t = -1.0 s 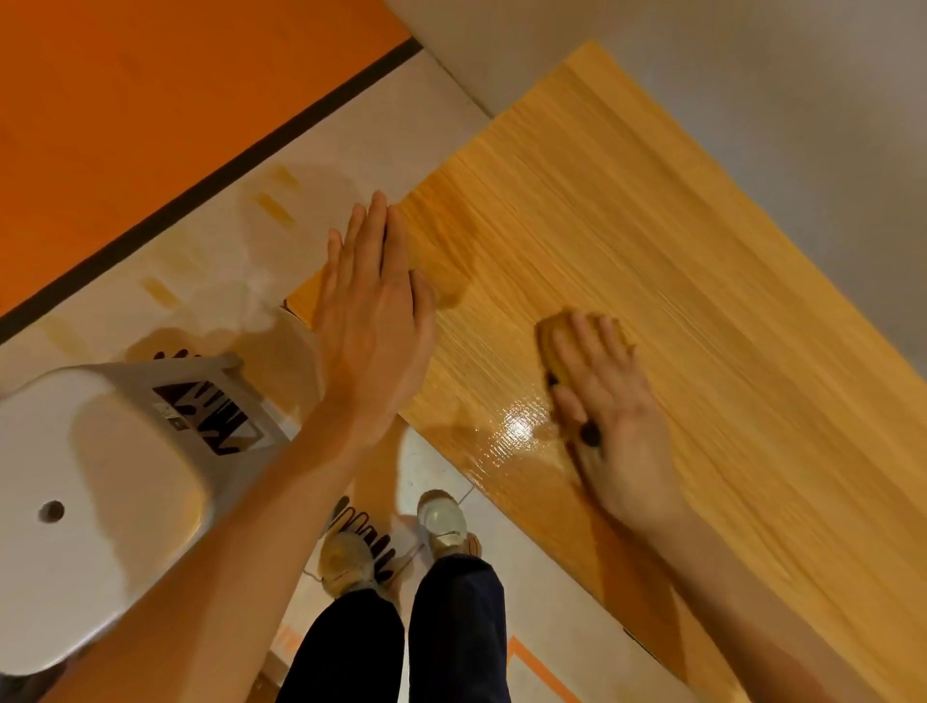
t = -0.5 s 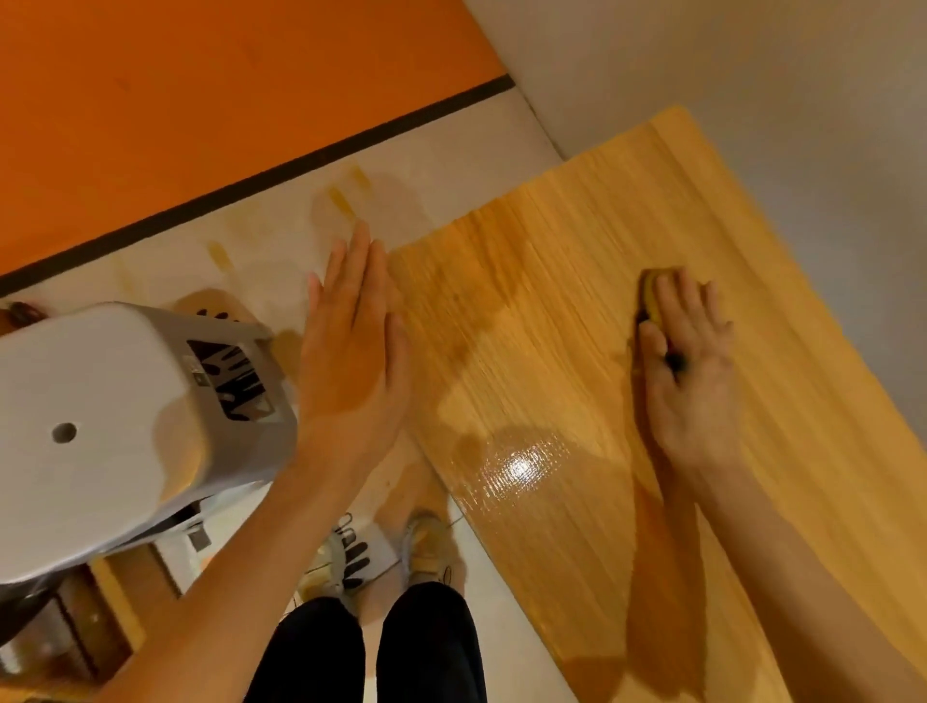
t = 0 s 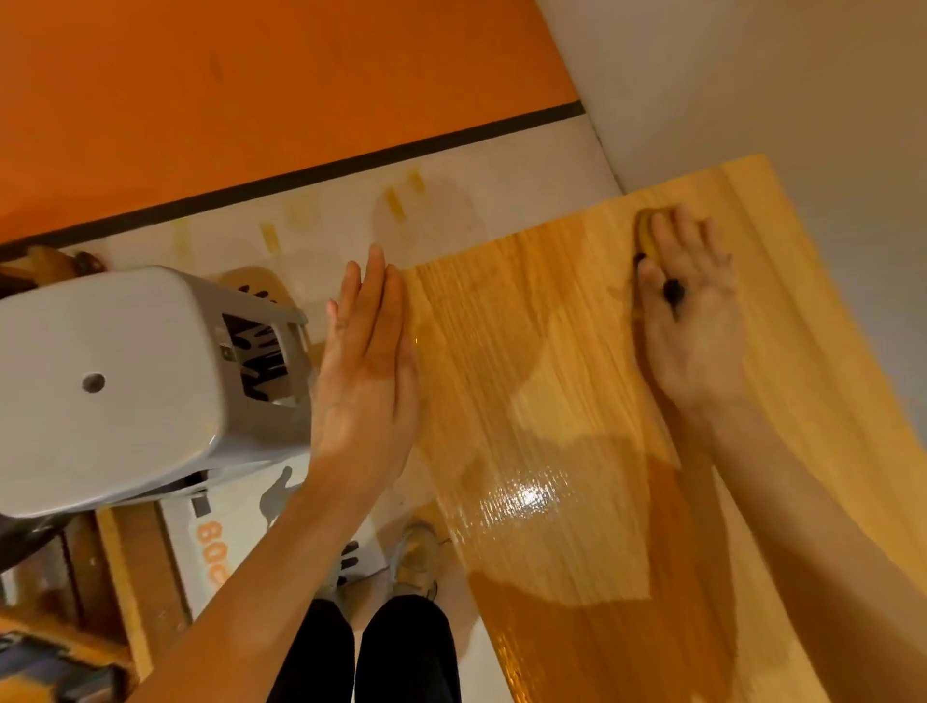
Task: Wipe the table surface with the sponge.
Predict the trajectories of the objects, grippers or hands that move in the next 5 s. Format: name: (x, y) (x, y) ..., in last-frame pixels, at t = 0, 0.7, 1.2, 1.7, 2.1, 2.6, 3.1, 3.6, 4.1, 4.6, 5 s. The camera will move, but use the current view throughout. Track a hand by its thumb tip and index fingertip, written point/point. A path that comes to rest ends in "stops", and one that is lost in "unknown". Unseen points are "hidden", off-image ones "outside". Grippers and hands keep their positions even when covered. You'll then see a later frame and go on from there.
yellow sponge cloth with black trim: (672, 258) (429, 283) (372, 298) (391, 302) (479, 262) (476, 337) (468, 520) (395, 341) (504, 609) (513, 475) (529, 684)
left hand: (399, 331)/(384, 266) (393, 348)/(334, 290) (393, 342)/(340, 284) (384, 366)/(357, 306) (357, 357)/(340, 291) (343, 340)/(347, 279) (370, 344)/(354, 273) (334, 351)/(341, 289) (411, 445)/(411, 378) (433, 481)/(425, 406) (432, 494)/(422, 415)
right hand: (649, 263)/(661, 215) (415, 302)/(399, 258) (325, 279)/(338, 284) (363, 303)/(351, 251) (446, 277)/(457, 217) (453, 351)/(474, 286) (451, 542)/(459, 470) (385, 375)/(362, 316) (495, 647)/(461, 574) (464, 477)/(500, 407) (501, 692)/(497, 613)

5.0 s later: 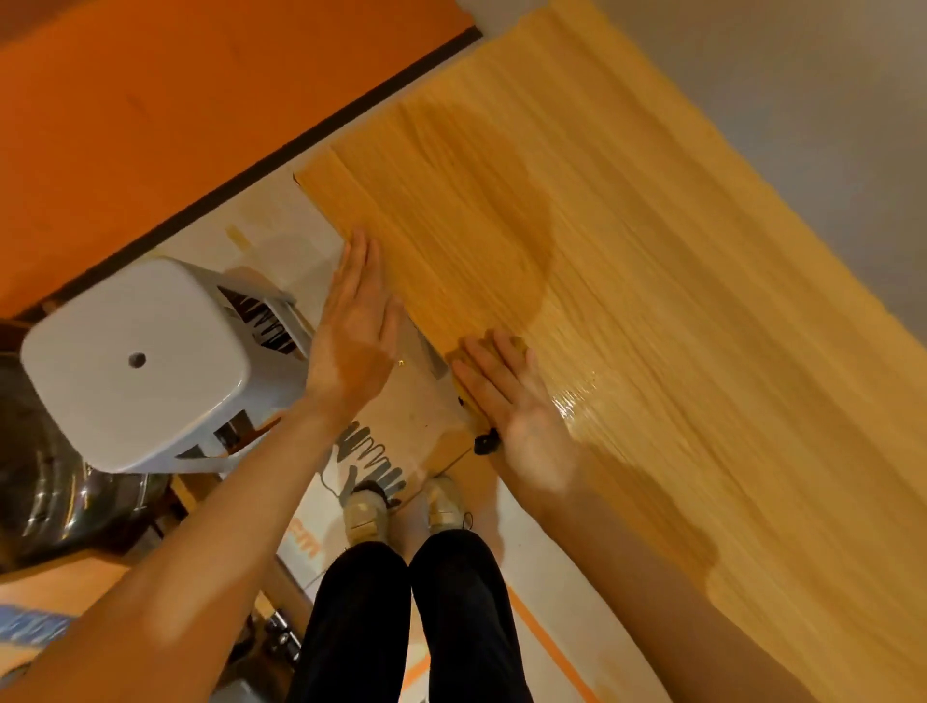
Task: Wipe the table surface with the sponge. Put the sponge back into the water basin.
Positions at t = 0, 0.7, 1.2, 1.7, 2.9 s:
yellow sponge cloth with black trim: (492, 388) outside outside outside outside
left hand: (390, 290)/(370, 247) (480, 562)/(501, 517) outside outside outside
right hand: (474, 397)/(459, 353) outside outside outside outside

